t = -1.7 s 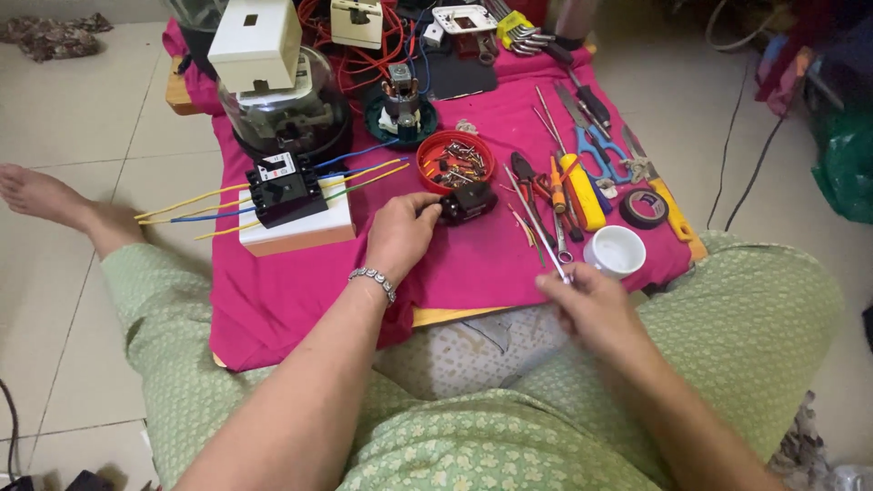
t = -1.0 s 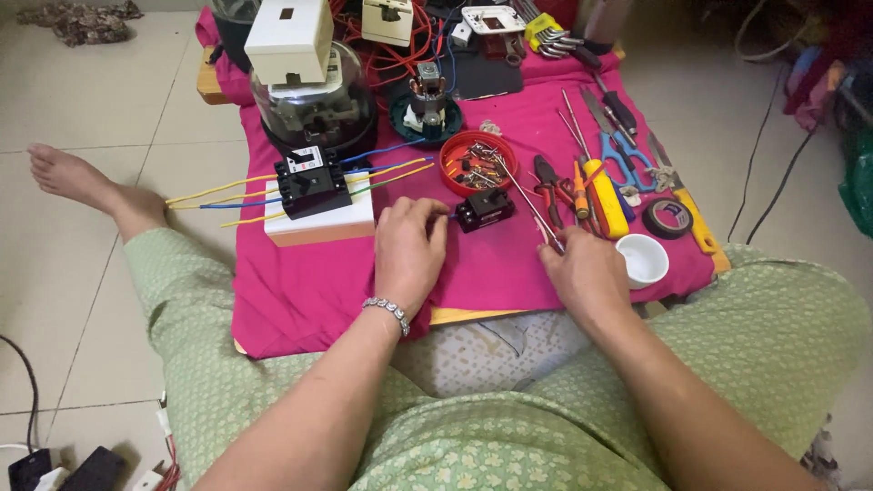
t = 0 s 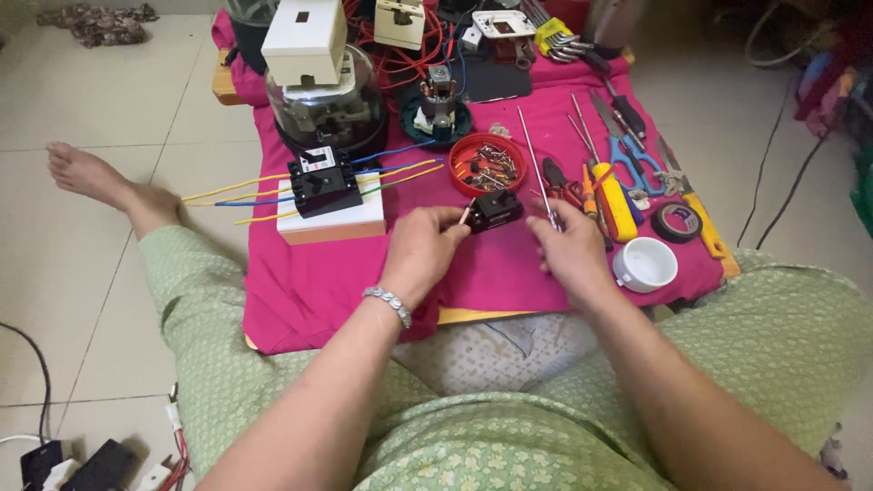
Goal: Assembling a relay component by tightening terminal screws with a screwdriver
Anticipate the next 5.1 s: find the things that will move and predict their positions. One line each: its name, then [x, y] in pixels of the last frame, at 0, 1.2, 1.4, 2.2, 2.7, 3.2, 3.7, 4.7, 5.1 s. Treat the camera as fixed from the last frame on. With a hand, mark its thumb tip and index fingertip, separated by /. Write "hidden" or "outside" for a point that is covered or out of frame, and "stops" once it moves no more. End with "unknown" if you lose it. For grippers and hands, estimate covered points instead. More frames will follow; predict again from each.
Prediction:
red-handled screwdriver: [548, 207] [514, 207] [514, 207] [514, 206] [511, 206] [525, 186] [528, 182] [519, 187] [519, 188]
short pale pink wire: [465, 215] [454, 234] [454, 234] [453, 232] [454, 238] [471, 219] [468, 218] [466, 226] [447, 228]
left hand: [464, 232]/[465, 222] [447, 238]/[444, 240] [445, 238]/[442, 238] [445, 237]/[444, 236] [445, 238]/[438, 237] [458, 221]/[452, 221] [463, 228]/[464, 222] [461, 230]/[457, 229] [459, 227]/[453, 227]
right hand: [532, 226]/[533, 211] [495, 231]/[503, 191] [495, 232]/[503, 194] [494, 231]/[504, 193] [486, 215]/[503, 200] [521, 193]/[522, 191] [524, 191]/[525, 189] [512, 197]/[518, 190] [513, 200]/[517, 185]

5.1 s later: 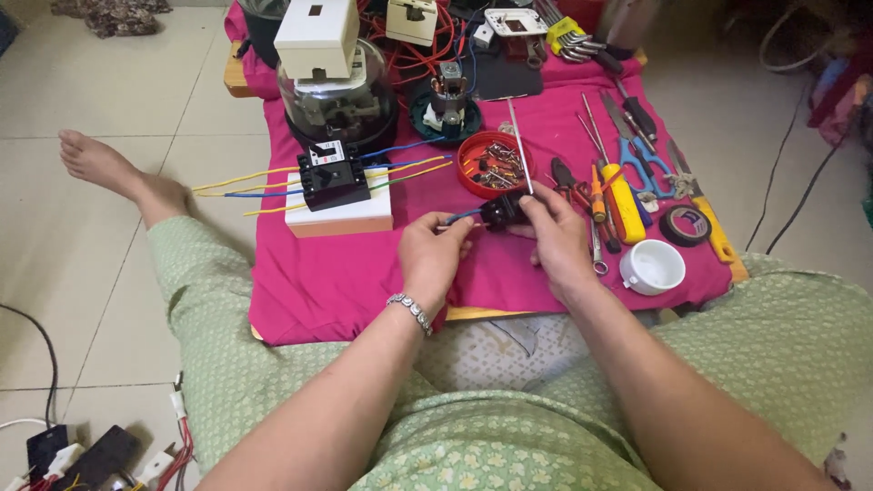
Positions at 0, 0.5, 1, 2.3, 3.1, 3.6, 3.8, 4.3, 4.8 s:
small black relay with blue wire: [505, 210] [493, 220] [502, 213] [531, 206] [508, 215] stops
red-handled screwdriver: [531, 188] [513, 214] [530, 206] [556, 199] [535, 205] stops
short pale pink wire: [457, 226] [443, 218] [440, 219] [451, 215] [442, 197] [471, 199] [467, 193] [463, 198] [471, 209]
left hand: [469, 225]/[463, 226] [455, 218]/[431, 205] [450, 215]/[431, 205] [443, 216]/[441, 209] [449, 196]/[430, 184] [484, 205]/[474, 187] [476, 199]/[462, 186] [479, 202]/[469, 199] [487, 212]/[477, 208]
right hand: [525, 200]/[529, 186] [500, 230]/[515, 208] [517, 227]/[525, 198] [546, 236]/[551, 185] [501, 245]/[519, 200] stops

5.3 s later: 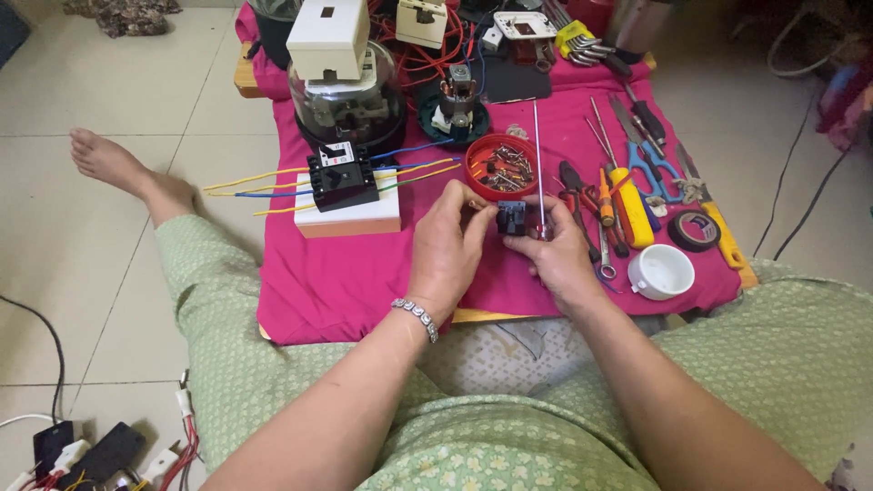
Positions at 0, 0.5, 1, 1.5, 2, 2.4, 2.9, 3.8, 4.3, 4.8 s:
small black relay with blue wire: [511, 217] [511, 216] [514, 223] [509, 218] [513, 209] [505, 205] [489, 198] stops
red-handled screwdriver: [542, 209] [542, 208] [541, 211] [542, 209] [545, 208] [536, 210] [552, 226] [541, 288] stops
short pale pink wire: [477, 206] [482, 209] [481, 196] [460, 193] [483, 208] [471, 209] [438, 214] stops
left hand: [494, 212]/[483, 209] [497, 217]/[487, 213] [493, 211]/[480, 206] [474, 201]/[472, 196] [482, 221]/[491, 210] [499, 208]/[496, 198] [460, 186]/[461, 197] [464, 195]/[471, 198] stops
right hand: [508, 245]/[527, 206] [508, 243]/[528, 205] [511, 249]/[527, 206] [509, 245]/[528, 205] [506, 239]/[529, 205] [510, 231]/[523, 211] [547, 251]/[544, 222] [549, 311]/[542, 285] [567, 296]/[547, 299] [547, 314]/[543, 289]

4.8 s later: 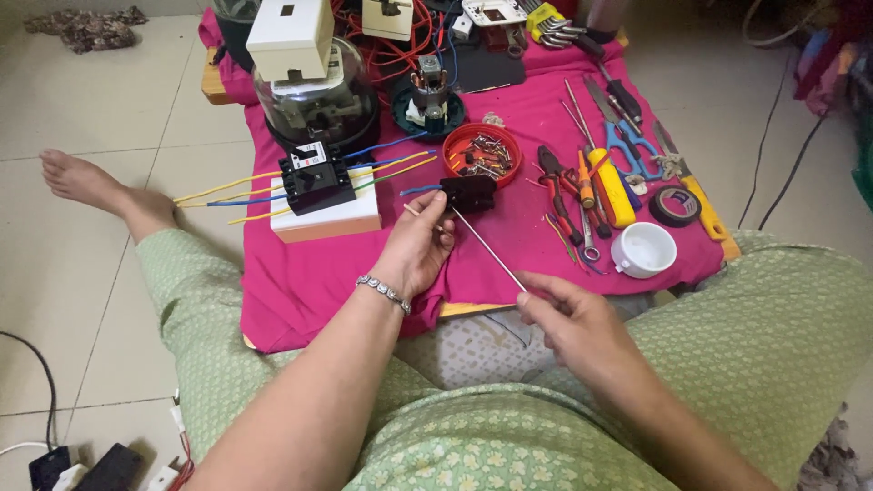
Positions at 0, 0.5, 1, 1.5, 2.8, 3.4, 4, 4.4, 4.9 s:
small black relay with blue wire: [468, 194] [470, 194] [467, 191] [466, 190] [436, 199] [438, 199] [445, 203] stops
red-handled screwdriver: [516, 280] [522, 295] [517, 290] [518, 293] [535, 281] [548, 265] [516, 250] stops
left hand: [438, 195]/[440, 193] [442, 198]/[442, 194] [438, 197]/[438, 194] [438, 198]/[438, 195] [441, 208]/[435, 182] [447, 215]/[437, 180] [455, 220]/[446, 183] stops
right hand: [523, 304]/[521, 280] [541, 307]/[520, 305] [535, 307]/[516, 296] [526, 318]/[516, 290] [543, 306]/[529, 299] [544, 296]/[552, 264] [575, 228]/[577, 222] [584, 201]/[588, 197] [603, 182]/[607, 185]

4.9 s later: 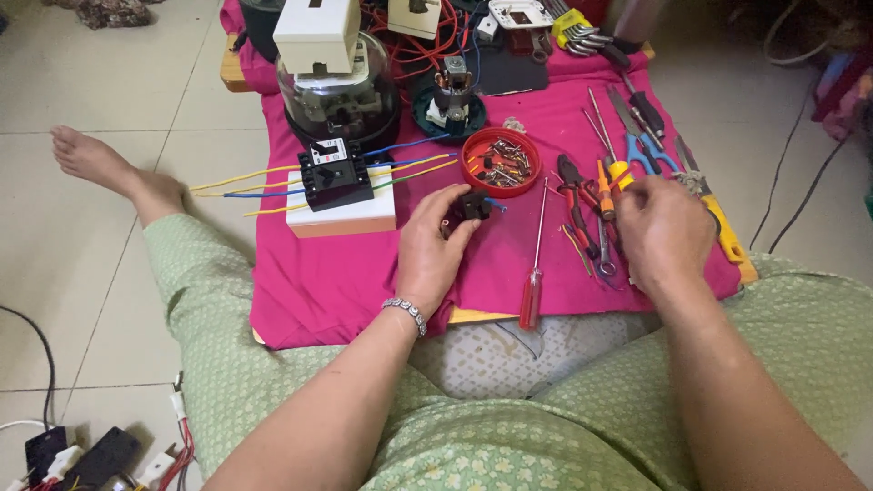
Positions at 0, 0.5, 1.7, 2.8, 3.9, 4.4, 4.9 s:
small black relay with blue wire: [471, 207] [469, 207] [476, 204] [484, 210] [474, 180] [505, 198] [532, 205]
blue-handled screwdriver: [599, 136] [641, 194] [602, 283] [555, 309] [566, 220] [552, 184] [552, 184]
short pale pink wire: [445, 228] [445, 226] [446, 226] [451, 234] [427, 208] [449, 217] [459, 184]
left hand: [472, 227]/[467, 190] [473, 226]/[467, 188] [477, 225]/[471, 186] [483, 231]/[489, 194] [480, 194]/[459, 163] [506, 208]/[486, 182] [468, 183]/[466, 172]
right hand: [630, 197]/[634, 199] [651, 212]/[659, 206] [579, 274]/[569, 223] [546, 314]/[526, 286] [557, 212]/[568, 190] [536, 196]/[517, 210] [557, 208]/[535, 216]

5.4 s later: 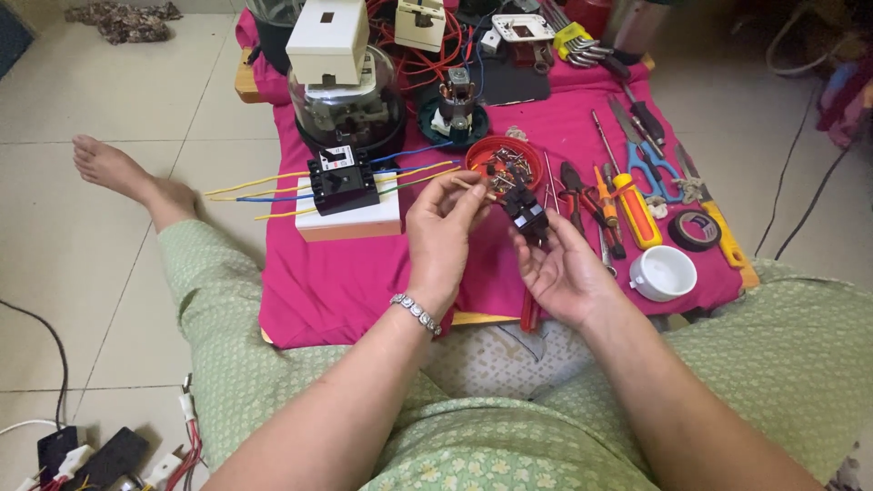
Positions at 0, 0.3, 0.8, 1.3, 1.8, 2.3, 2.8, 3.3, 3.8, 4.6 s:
small black relay with blue wire: [525, 214] [519, 214] [517, 216] [514, 213] [502, 202] [493, 215] stops
short pale pink wire: [472, 190] [476, 191] [468, 190] [462, 195] [444, 202] [438, 217] [437, 212] stops
left hand: [481, 187]/[475, 173] [484, 192]/[481, 176] [477, 193]/[479, 176] [472, 197]/[469, 182] [464, 197]/[462, 199] [455, 209]/[456, 210] [454, 205]/[459, 211] [462, 209]/[462, 214] stops
right hand: [555, 211]/[538, 222] [551, 213]/[538, 225] [546, 210]/[533, 223] [544, 207]/[531, 222] [526, 195]/[528, 193] [505, 199]/[515, 206] [505, 191]/[516, 195] [510, 196]/[519, 202] [506, 193]/[515, 201] [547, 227]/[546, 222]

